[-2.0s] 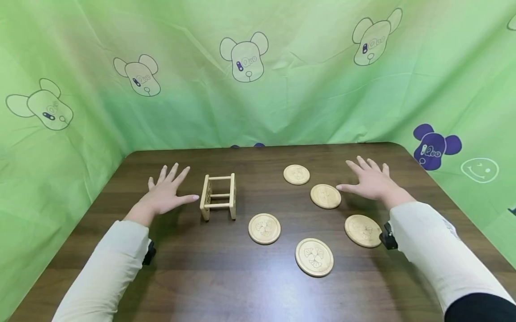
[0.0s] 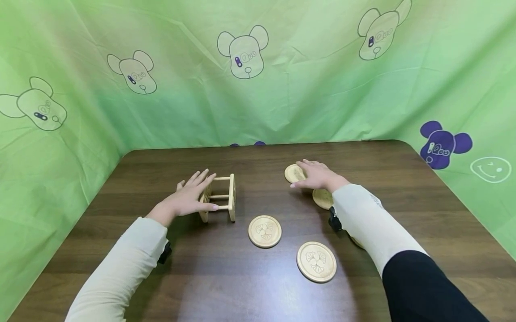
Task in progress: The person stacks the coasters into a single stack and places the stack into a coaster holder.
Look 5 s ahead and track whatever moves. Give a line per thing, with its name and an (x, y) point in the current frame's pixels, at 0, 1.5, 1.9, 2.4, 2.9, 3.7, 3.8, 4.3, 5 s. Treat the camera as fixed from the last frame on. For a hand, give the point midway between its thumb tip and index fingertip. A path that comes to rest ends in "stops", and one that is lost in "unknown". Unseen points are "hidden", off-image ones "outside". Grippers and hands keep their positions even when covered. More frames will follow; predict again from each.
round wooden coaster: (295, 174) (293, 174) (293, 175) (293, 176) (295, 176) (296, 183) (297, 184) (297, 193) (300, 204)
right hand: (308, 173) (307, 173) (306, 174) (307, 177) (309, 176) (309, 184) (309, 186) (309, 193) (311, 204)

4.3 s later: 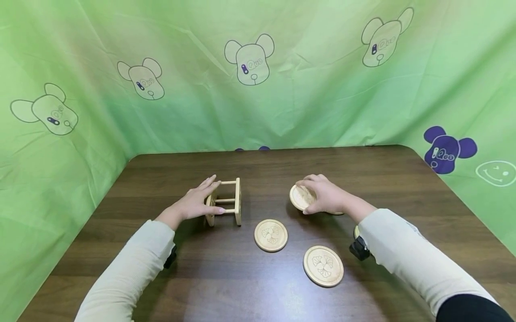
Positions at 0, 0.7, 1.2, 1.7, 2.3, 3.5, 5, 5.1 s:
round wooden coaster: (302, 198) (305, 210) (305, 218) (305, 222) stops
right hand: (314, 198) (317, 209) (316, 217) (316, 222) (316, 225) (329, 211) (344, 201) (343, 200)

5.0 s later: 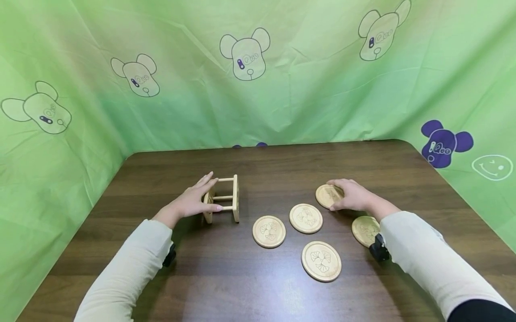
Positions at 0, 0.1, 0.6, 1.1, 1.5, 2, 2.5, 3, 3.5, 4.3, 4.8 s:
round wooden coaster: (330, 196) (329, 196) (327, 196) (327, 196) (324, 195) (320, 199) (312, 208) (309, 214) (305, 215) stops
right hand: (342, 196) (341, 196) (339, 196) (340, 195) (336, 195) (332, 200) (324, 207) (321, 214) (315, 216) (315, 217) (318, 213)

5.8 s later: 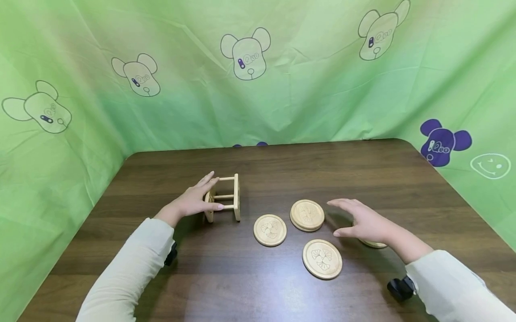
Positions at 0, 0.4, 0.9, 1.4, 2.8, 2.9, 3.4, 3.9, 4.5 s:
round wooden coaster: (373, 241) (373, 241) (373, 241) (369, 228) (362, 227) (360, 226) (349, 222) (342, 219) (330, 216)
right hand: (343, 218) (354, 224) (367, 227) (374, 228) (369, 228) (367, 228) (356, 225) (348, 222) (335, 218)

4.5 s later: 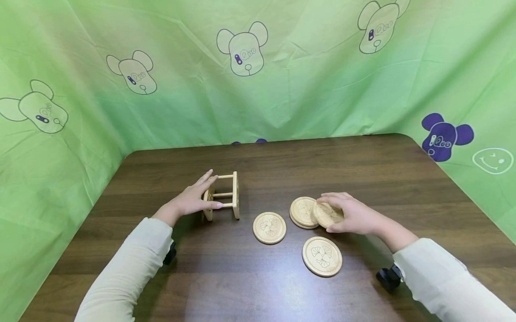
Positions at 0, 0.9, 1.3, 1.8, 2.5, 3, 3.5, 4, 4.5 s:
round wooden coaster: (329, 214) (312, 211) (308, 209) stops
right hand: (335, 215) (320, 211) (316, 212) (314, 211) (320, 208) (329, 212) (331, 217) (329, 228) (328, 240)

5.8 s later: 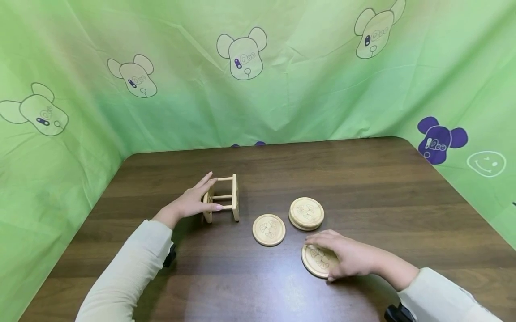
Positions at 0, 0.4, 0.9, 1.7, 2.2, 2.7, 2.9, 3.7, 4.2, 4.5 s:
round wooden coaster: (321, 259) (321, 258) (320, 259) (320, 255) (320, 247) (318, 231) (316, 225) (308, 212) stops
right hand: (330, 260) (331, 260) (330, 260) (331, 256) (331, 247) (328, 232) (325, 226) (318, 212) stops

